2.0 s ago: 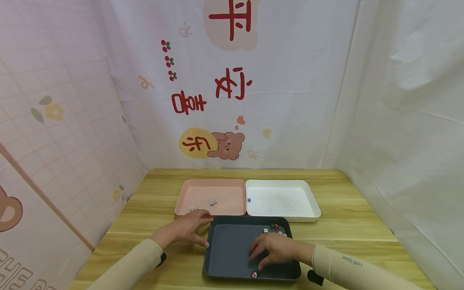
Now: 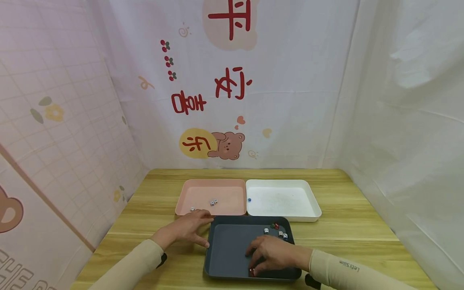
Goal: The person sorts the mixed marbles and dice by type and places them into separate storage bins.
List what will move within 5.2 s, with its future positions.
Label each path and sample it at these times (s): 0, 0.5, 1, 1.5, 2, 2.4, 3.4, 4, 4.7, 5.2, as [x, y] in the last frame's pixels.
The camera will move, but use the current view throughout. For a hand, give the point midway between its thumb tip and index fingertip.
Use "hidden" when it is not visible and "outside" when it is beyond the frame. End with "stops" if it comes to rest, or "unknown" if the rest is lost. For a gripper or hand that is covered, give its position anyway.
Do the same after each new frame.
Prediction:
red die: [252, 271] [246, 248] [241, 219] [239, 199] [237, 199] [233, 202] [227, 212] stops
right hand: [253, 274] [247, 251] [242, 223] [241, 203] [237, 202] [233, 204] [252, 194] [265, 195] [266, 201] [268, 211]

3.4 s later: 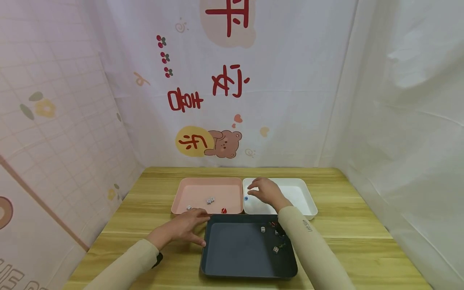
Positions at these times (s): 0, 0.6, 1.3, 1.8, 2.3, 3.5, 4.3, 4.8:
right hand: [249, 193] [262, 194] [263, 200] [265, 209] [268, 225] [270, 230] [266, 226] [264, 222]

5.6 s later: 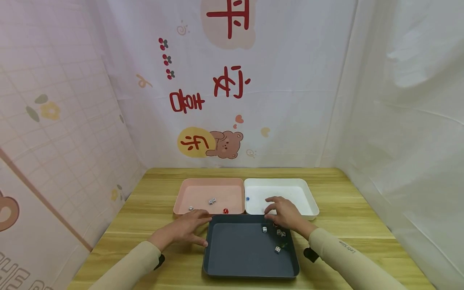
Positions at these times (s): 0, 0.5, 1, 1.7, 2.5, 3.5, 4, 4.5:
clear glass marble: [265, 214] [270, 208] [273, 204] [272, 202] [267, 211] stops
right hand: [266, 217] [271, 211] [273, 208] [272, 206] [275, 199] [271, 207] [268, 224] [266, 230]

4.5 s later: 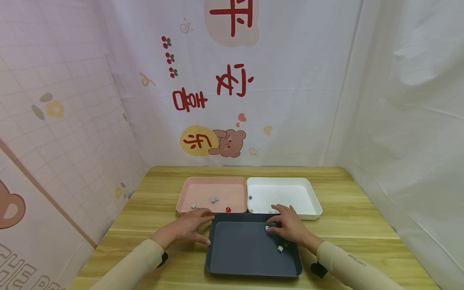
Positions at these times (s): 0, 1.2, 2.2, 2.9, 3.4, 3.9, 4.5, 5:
white die: [267, 228] [263, 221] [253, 201] [243, 197] [239, 199] [238, 189] stops
right hand: [269, 229] [263, 224] [253, 204] [243, 200] [239, 200] [247, 194] [257, 193] [260, 191]

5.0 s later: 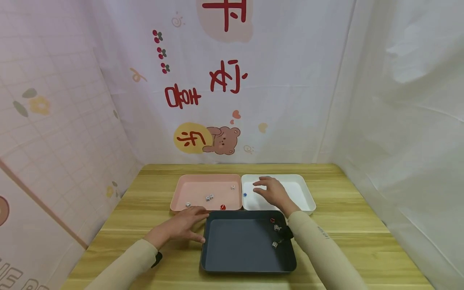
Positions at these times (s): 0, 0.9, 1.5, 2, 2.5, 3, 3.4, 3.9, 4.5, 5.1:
white die: [275, 244] [275, 244] [275, 244] [275, 244] [274, 245] [270, 243] [265, 241] [261, 237] [257, 235] [253, 232]
right hand: [255, 188] [257, 205] [263, 223] [271, 240] [274, 249] [271, 247] [266, 244] [262, 241] unknown

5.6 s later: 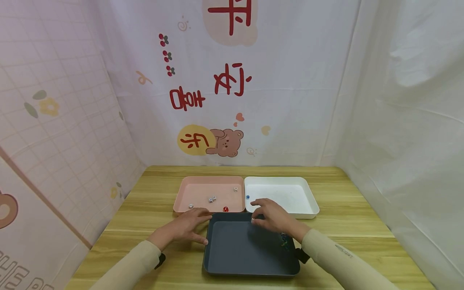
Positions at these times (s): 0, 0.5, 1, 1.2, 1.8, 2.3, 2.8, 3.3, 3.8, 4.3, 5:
white die: [253, 220] [250, 209] [248, 201] [245, 200] [234, 200] [227, 203] stops
right hand: [253, 224] [251, 212] [249, 204] [246, 202] [235, 201] [242, 196] [250, 196] [260, 201] [263, 204] [267, 211] [275, 229]

